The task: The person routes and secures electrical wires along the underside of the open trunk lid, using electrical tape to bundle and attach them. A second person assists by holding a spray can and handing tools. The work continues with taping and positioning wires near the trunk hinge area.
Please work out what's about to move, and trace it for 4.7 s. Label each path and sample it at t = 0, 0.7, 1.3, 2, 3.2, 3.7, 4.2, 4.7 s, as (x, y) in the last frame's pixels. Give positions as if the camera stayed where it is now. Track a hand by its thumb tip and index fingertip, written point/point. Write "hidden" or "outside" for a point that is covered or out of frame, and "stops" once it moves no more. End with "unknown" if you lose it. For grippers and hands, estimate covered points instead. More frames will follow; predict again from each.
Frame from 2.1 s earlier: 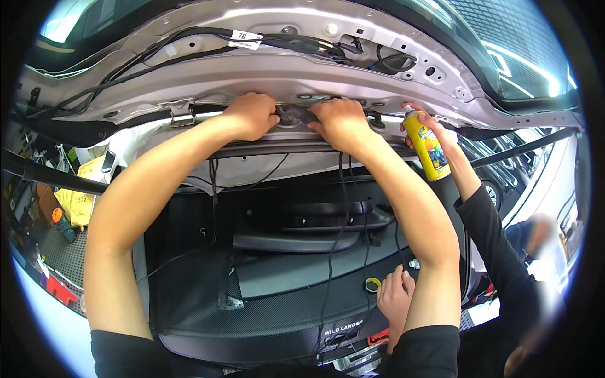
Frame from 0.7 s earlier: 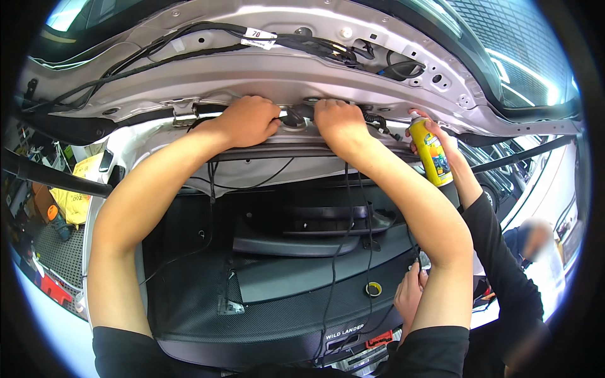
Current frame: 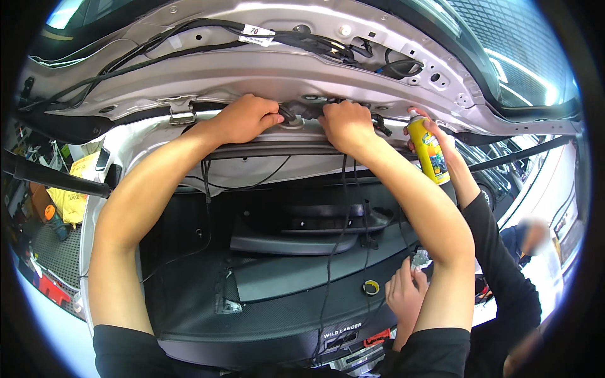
black corrugated rubber wiring boot: (308, 111) (304, 114) (305, 116) (299, 113) (294, 115) (289, 112) (298, 109) (299, 113)
right hand: (322, 122)/(329, 117) (318, 120)/(323, 117) (320, 122)/(328, 117) (307, 117)/(307, 111) (296, 129)/(308, 110) (290, 118)/(301, 110) (298, 116)/(314, 108) (303, 119)/(313, 116)

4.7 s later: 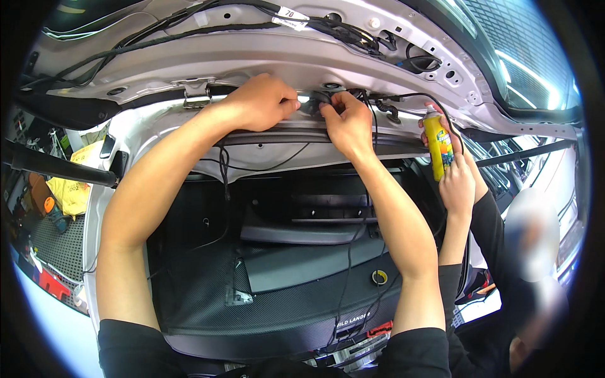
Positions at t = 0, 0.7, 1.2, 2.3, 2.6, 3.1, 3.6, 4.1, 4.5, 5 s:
black corrugated rubber wiring boot: (321, 101) (322, 96) (316, 97) (344, 102) (344, 102) (340, 102) (326, 95) (319, 97) stops
thin black cable with white tip: (224, 163) (249, 160) (222, 161) (207, 164) (215, 166) (219, 152) (226, 147) (231, 165) (233, 164) (216, 159)
left hand: (296, 103)/(289, 109) (308, 96)/(299, 108) (289, 101)/(283, 99) (269, 108)/(262, 109) (287, 107)/(283, 104) (307, 94)/(296, 106) (301, 102)/(304, 107) (293, 103)/(301, 95) (306, 96)/(291, 105) (285, 94)/(273, 109)
right hand: (323, 107)/(331, 105) (322, 102)/(334, 98) (319, 104)/(333, 100) (338, 147)/(344, 131) (355, 135)/(359, 127) (345, 114)/(355, 97) (313, 108)/(329, 104) (314, 105)/(324, 95) (312, 108)/(326, 100) (320, 106)/(331, 96)

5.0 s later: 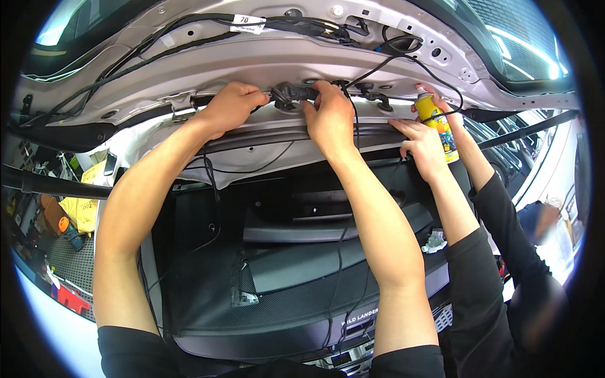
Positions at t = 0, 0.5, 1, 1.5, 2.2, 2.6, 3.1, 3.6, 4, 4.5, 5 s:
thin black cable with white tip: (209, 166) (211, 165) (208, 161) (209, 162) (210, 159) (212, 160) (215, 166) (203, 121) (201, 120) stops
left hand: (268, 96)/(259, 112) (267, 99)/(254, 112) (274, 102)/(249, 112) (274, 103)/(250, 112) (268, 105)/(248, 112) (268, 107)/(252, 114) (272, 104)/(263, 104) (293, 90)/(290, 99) (286, 92)/(279, 104) (278, 86)/(272, 89) (267, 87)/(272, 90)
right hand: (306, 103)/(315, 92) (314, 100)/(308, 90) (331, 100)/(329, 90) (310, 101)/(315, 92) (302, 107)/(306, 103) (300, 103)/(313, 104) (300, 100)/(311, 92) (298, 96)/(299, 101) (295, 93)/(294, 97) (289, 92)/(290, 96) (296, 93)/(293, 95)

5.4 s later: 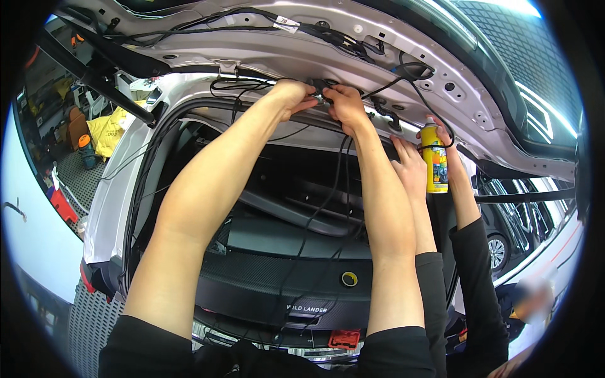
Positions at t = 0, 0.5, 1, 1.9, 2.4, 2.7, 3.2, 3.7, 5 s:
left hand: (313, 86)/(314, 87) (318, 85)/(314, 83) (312, 84)/(306, 88) (319, 97)/(313, 93) (311, 91)/(307, 95) (310, 90)/(307, 93) (310, 90)/(309, 94) (311, 92)/(308, 95) (318, 89)/(304, 95)
right hand: (322, 88)/(321, 92) (322, 87)/(320, 93) (319, 87)/(320, 93) (320, 87)/(322, 97) (317, 96)/(322, 94) (315, 94)/(323, 94) (319, 101)/(319, 102) stops

